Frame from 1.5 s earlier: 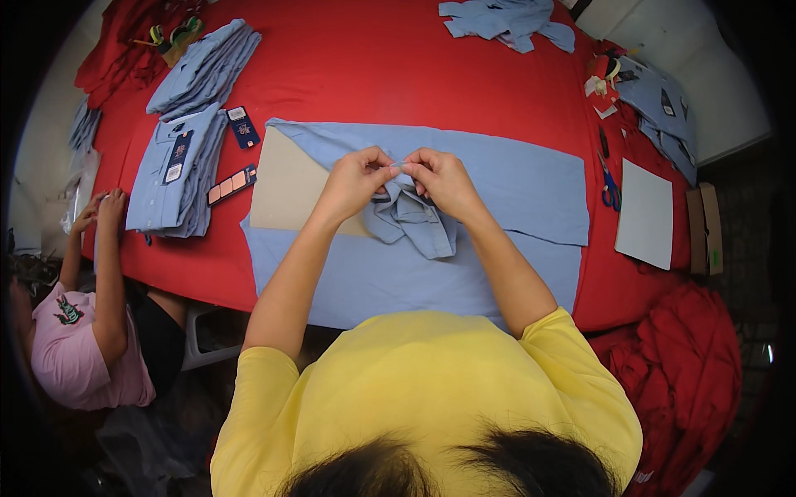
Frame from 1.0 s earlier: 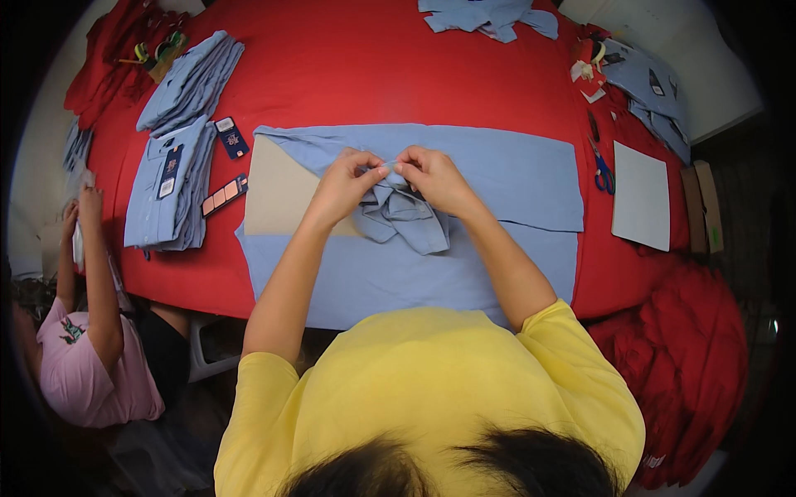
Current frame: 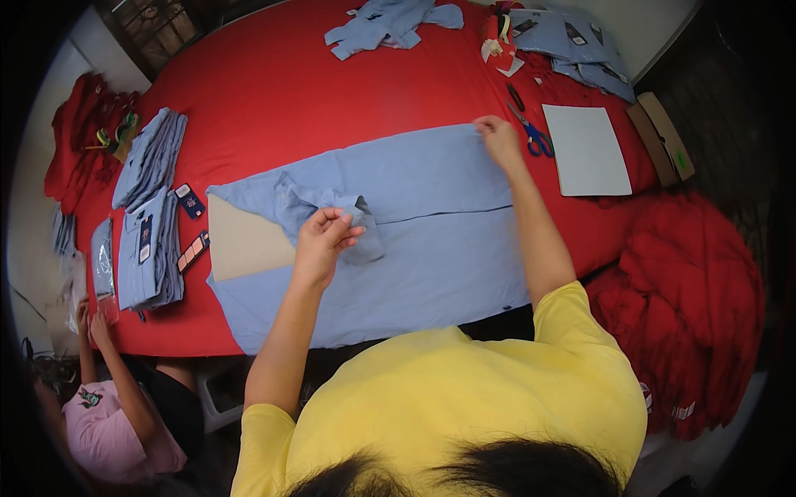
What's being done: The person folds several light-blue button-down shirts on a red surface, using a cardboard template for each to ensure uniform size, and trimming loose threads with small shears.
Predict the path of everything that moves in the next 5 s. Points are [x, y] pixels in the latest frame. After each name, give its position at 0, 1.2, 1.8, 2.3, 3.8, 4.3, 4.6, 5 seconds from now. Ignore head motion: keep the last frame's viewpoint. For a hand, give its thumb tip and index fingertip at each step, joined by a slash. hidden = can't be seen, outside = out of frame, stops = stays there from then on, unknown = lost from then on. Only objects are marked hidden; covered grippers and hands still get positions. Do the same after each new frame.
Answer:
light-blue button-down shirt: [371, 236] [360, 244] [357, 252] [362, 252] [361, 252] [358, 251] stops
small black thread snips: [515, 97] [396, 219] [386, 220] [401, 270] [404, 270] [371, 204] [374, 206] [384, 244]
left hand: [347, 215]/[347, 217] [367, 234]/[368, 232] [357, 234]/[357, 234] [358, 228]/[354, 225] [350, 225]/[354, 227] [345, 223]/[349, 222] [341, 218]/[350, 220] [344, 213]/[352, 214]
right hand: [478, 124]/[478, 122] [379, 228]/[381, 225] [376, 233]/[377, 220] [378, 247]/[374, 253] [381, 248]/[380, 249] [358, 216]/[364, 215] [363, 209]/[363, 208] [371, 220]/[361, 232]

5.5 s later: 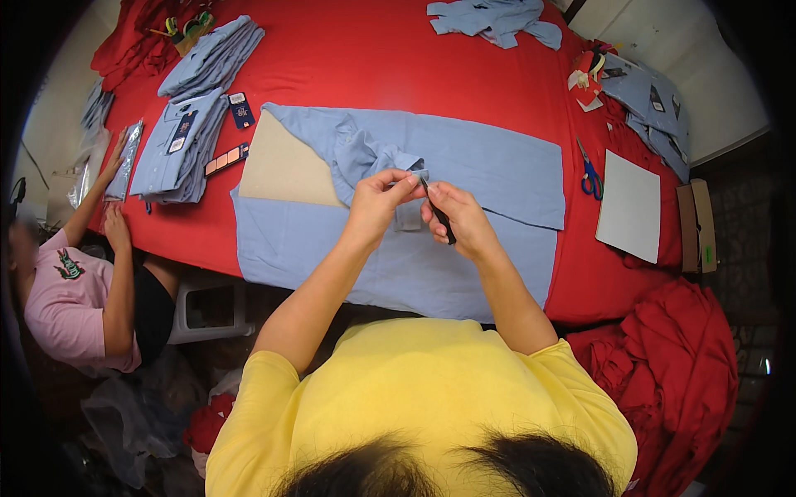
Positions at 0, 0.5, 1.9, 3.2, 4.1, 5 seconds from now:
small black thread snips: [440, 215] [440, 217] [422, 240] [428, 239] [442, 225] [435, 197]
left hand: [412, 179]/[417, 182] [412, 172]/[418, 181] [402, 197]/[407, 201] [411, 199]/[415, 207] [408, 196]/[412, 201] [405, 196]/[408, 201]
right hand: [433, 187]/[420, 198] [428, 188]/[421, 199] [425, 212]/[406, 226] [428, 209]/[420, 225] [427, 206]/[423, 215] [419, 201]/[420, 205]

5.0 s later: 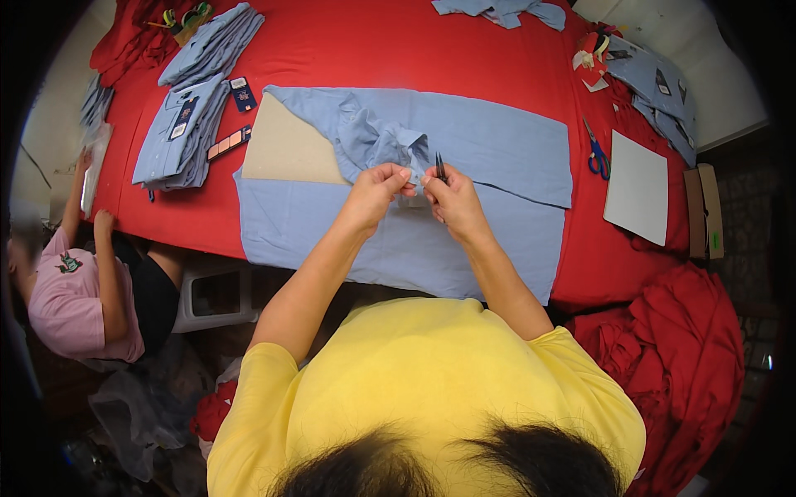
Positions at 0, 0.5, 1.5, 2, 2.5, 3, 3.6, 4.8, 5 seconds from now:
light-blue button-down shirt: [408, 195] [406, 195] [396, 179] stops
small black thread snips: [440, 173] [452, 168] [385, 98] [390, 104] [385, 104] [388, 104] [390, 110] [392, 119] [394, 119]
left hand: [409, 172]/[412, 178] [403, 176]/[397, 167] [359, 117]/[352, 104] [360, 112]/[360, 104] [364, 115]/[363, 111] [365, 116]/[366, 114] [364, 117]/[365, 115] [364, 121]/[364, 120] [364, 122]/[363, 123]
right hand: [424, 177]/[425, 181] [429, 165]/[428, 154] [371, 108]/[374, 106] [375, 111]/[377, 104] [373, 110]/[378, 108] [376, 110]/[380, 113] [372, 120]/[375, 119] [375, 127]/[377, 124] [377, 128]/[379, 124]

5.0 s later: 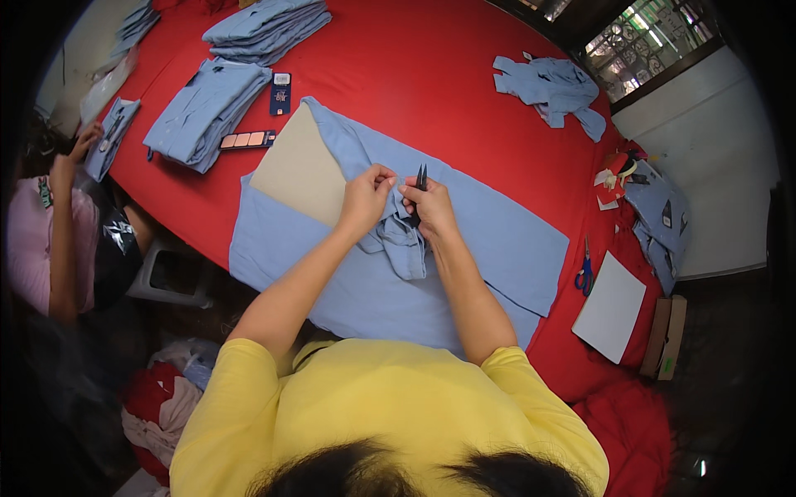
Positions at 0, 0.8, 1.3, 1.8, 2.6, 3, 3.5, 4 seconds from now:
light-blue button-down shirt: [400, 246] [395, 248] [399, 257] [404, 262] [391, 258] [401, 217] [432, 215] [425, 211]
small black thread snips: [420, 186] [415, 177] [446, 219] [476, 233] [561, 316] stops
left hand: [391, 178]/[389, 178] [393, 190]/[392, 180] [346, 168]/[354, 148] [327, 167]/[346, 136] [337, 148]/[343, 146] [340, 112]/[349, 140] [347, 129]/[342, 122] [339, 121]/[339, 116]
right hand: [399, 187]/[402, 183] [394, 181]/[399, 183] [428, 230]/[436, 200] [445, 237]/[449, 204] [389, 319]/[393, 301] [411, 164]/[420, 160] [504, 326]/[507, 323] [522, 247]/[536, 240]

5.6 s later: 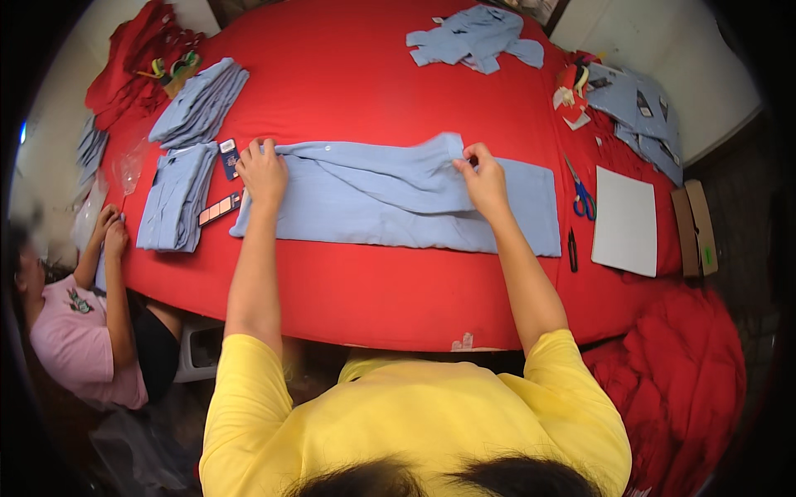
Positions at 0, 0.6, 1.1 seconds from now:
left hand: [278, 157]/[273, 147] [408, 253]/[396, 233] [403, 244]/[393, 237]
right hand: [456, 169]/[462, 165] [427, 236]/[425, 229] [423, 225]/[425, 216]

